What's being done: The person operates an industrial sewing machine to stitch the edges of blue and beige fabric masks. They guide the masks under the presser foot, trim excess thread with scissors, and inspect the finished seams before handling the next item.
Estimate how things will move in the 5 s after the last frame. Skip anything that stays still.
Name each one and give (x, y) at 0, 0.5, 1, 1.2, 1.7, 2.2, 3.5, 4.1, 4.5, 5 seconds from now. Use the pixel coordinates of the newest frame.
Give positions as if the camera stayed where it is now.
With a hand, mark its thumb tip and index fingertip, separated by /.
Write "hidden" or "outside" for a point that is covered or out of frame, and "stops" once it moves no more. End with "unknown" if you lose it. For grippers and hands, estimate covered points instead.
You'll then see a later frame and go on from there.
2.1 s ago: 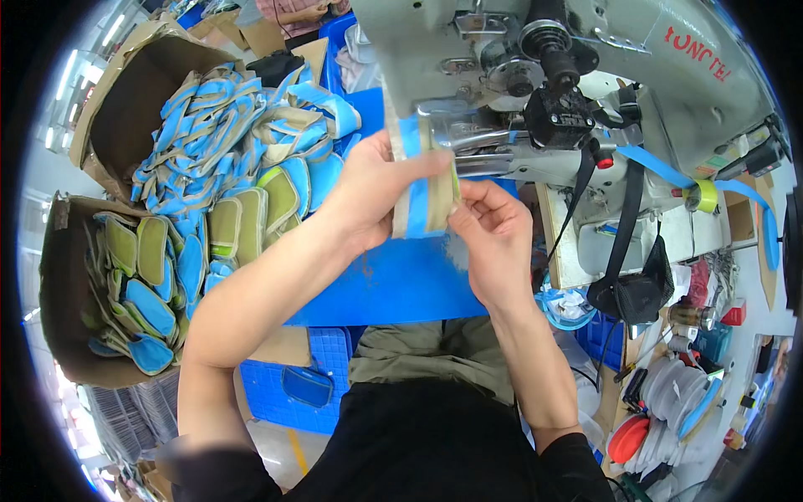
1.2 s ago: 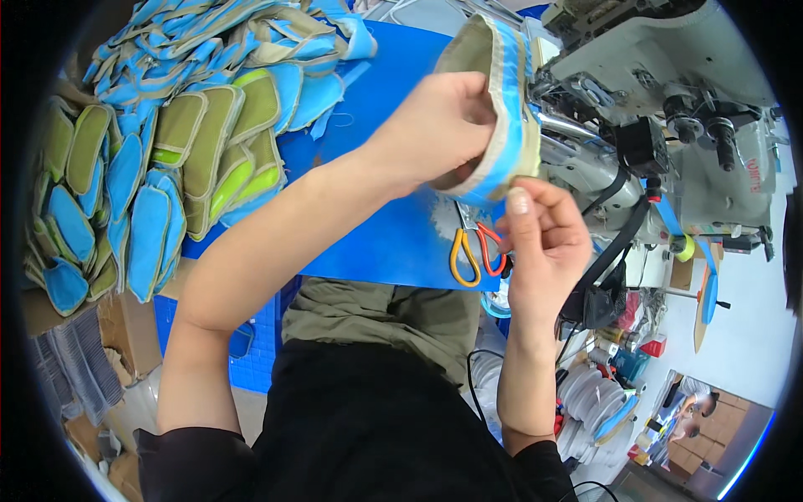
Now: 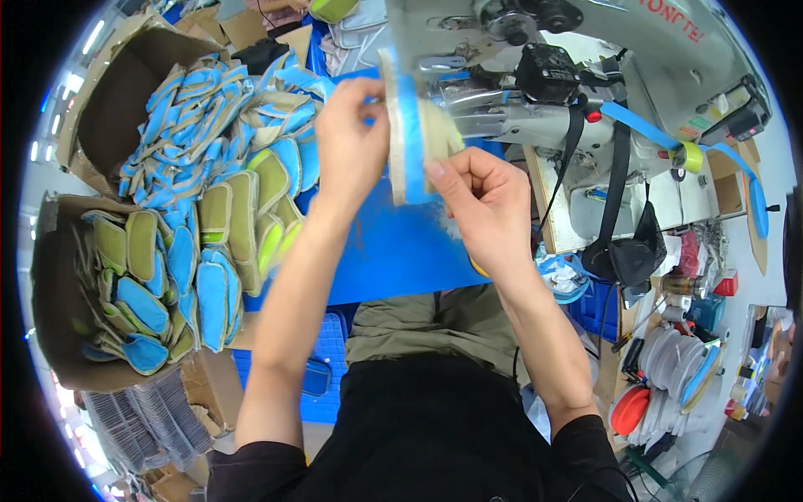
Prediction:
blue and beige fabric pouch: (414, 132) (415, 146) (412, 146) (416, 151) (410, 133) (411, 136) (410, 138) (404, 135) (412, 143) (405, 148)
left hand: (394, 105)/(392, 96) (420, 130)/(429, 129) (436, 140)/(436, 137) (441, 143)/(437, 137) (425, 136)/(427, 123) (430, 135)/(428, 126) (430, 130)/(427, 115) (413, 133)/(415, 118) (419, 125)/(418, 109) (399, 115)/(412, 126)
right hand: (431, 167)/(434, 187) (441, 164)/(443, 149) (435, 175)/(441, 167) (443, 180)/(444, 170) (432, 156)/(444, 144) (431, 166)/(442, 158) (429, 161)/(434, 144) (423, 164)/(427, 145) (430, 164)/(430, 146) (432, 176)/(430, 151)

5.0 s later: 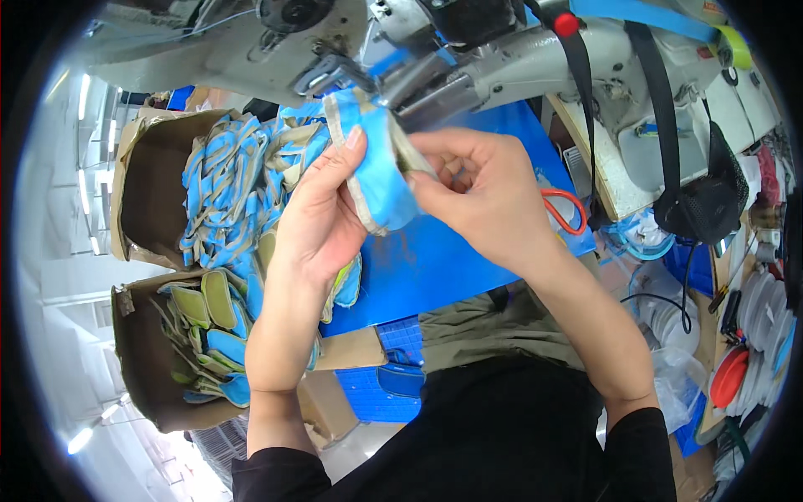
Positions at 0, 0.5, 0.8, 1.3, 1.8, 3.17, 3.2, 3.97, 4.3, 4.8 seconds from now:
blue and beige fabric pouch: (374, 163) (386, 157) (389, 152) (384, 152) (380, 166) stops
left hand: (352, 132)/(377, 134) (397, 133)/(398, 132) (409, 118)/(401, 118) (391, 132)/(396, 125) (363, 146)/(381, 135) (362, 138)/(375, 126) (365, 139)/(377, 127) (397, 131)/(388, 109) (389, 133)/(374, 108) (366, 130)/(371, 120)
right hand: (414, 183)/(405, 154) (430, 192)/(426, 173) (430, 180)/(424, 162) (417, 165)/(413, 146) (427, 172)/(426, 150) (414, 152)/(415, 139) (414, 153)/(415, 139) (417, 157)/(419, 141) (407, 147)/(412, 132) (410, 159)/(411, 146)

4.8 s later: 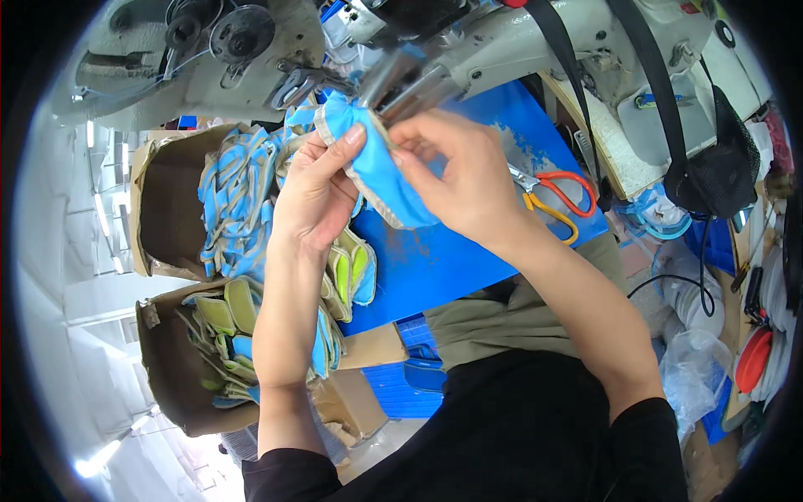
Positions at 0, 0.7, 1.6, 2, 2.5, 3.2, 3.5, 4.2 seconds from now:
blue and beige fabric pouch: (374, 163) (370, 159) (397, 177) (388, 182) (390, 183) (398, 167) (401, 171) (350, 143)
left hand: (355, 132)/(360, 121) (363, 139)/(357, 117) (381, 121)/(359, 94) (355, 130)/(356, 112) (379, 139)/(358, 110) (386, 125)/(360, 93) (382, 125)/(357, 91) (321, 145)/(323, 136)
right hand: (400, 155)/(400, 142) (394, 173)/(395, 146) (407, 165)/(405, 144) (393, 189)/(401, 157) (402, 185)/(398, 160) (420, 138)/(419, 120) (521, 4)/(518, 24) (379, 210)/(380, 202)

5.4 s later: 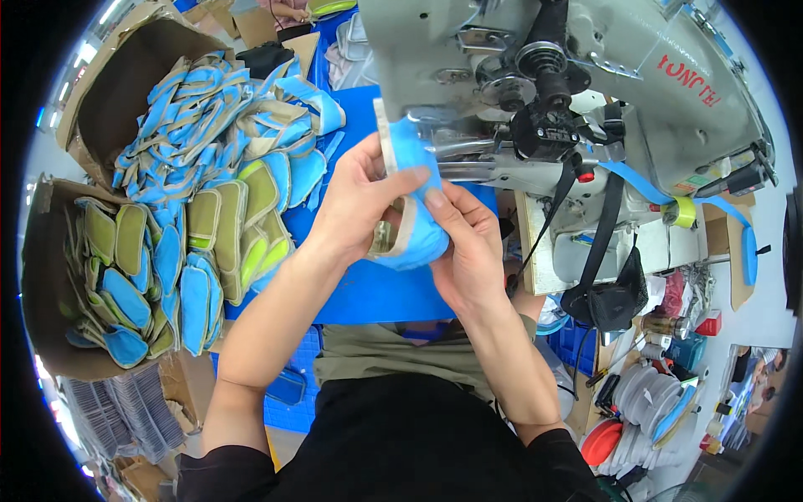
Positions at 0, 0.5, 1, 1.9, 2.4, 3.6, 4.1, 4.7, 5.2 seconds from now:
blue and beige fabric pouch: (412, 201) (405, 171) (408, 144) (339, 224) (350, 230) (341, 264) (396, 258) (382, 320) (400, 360)
scissors with red and yellow handles: (503, 276) (503, 276) (503, 276) (453, 270) (425, 293) (461, 261) stops
left hand: (426, 170)/(420, 148) (421, 158)/(415, 135) (407, 129)/(414, 142) (325, 220)/(340, 215) (324, 224)/(341, 211) (255, 250)/(287, 231) (363, 293)/(351, 259) (348, 290)/(343, 264) (345, 342)/(387, 348)

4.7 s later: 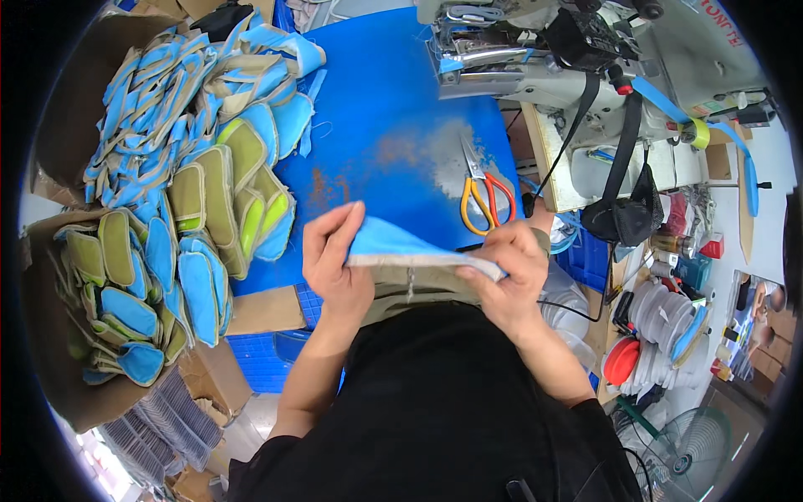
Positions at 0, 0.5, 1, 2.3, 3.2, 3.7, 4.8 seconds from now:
blue and beige fabric pouch: (414, 257) (439, 298) (435, 292) (445, 294) (439, 256) (452, 277) (465, 274)
left hand: (370, 231)/(360, 203) (378, 290)/(421, 287) (383, 277)/(416, 279) (426, 273)/(450, 293) (408, 247)/(413, 215) (440, 246)/(461, 249) (422, 253)/(445, 260)
right hand: (452, 270)/(476, 260) (489, 234)/(481, 248) (491, 227)/(484, 254) (499, 226)/(495, 242) (472, 230)/(478, 243) (504, 208)/(501, 231) (524, 236)/(536, 260)

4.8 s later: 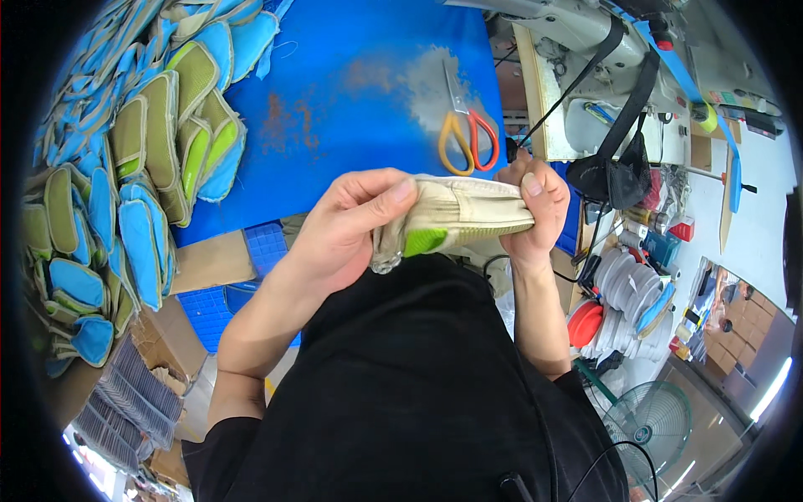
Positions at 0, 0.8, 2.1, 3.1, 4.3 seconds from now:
blue and beige fabric pouch: (452, 216) (444, 199) (437, 209) (428, 201) outside
left hand: (403, 185)/(430, 196) (443, 191)/(429, 195) (341, 181)/(374, 176) (364, 172)/(384, 178) (322, 22)/(306, 5)
right hand: (524, 178)/(532, 207) (454, 181)/(467, 200) (541, 156)/(516, 153) (520, 161)/(492, 162) (458, 199)/(460, 179)

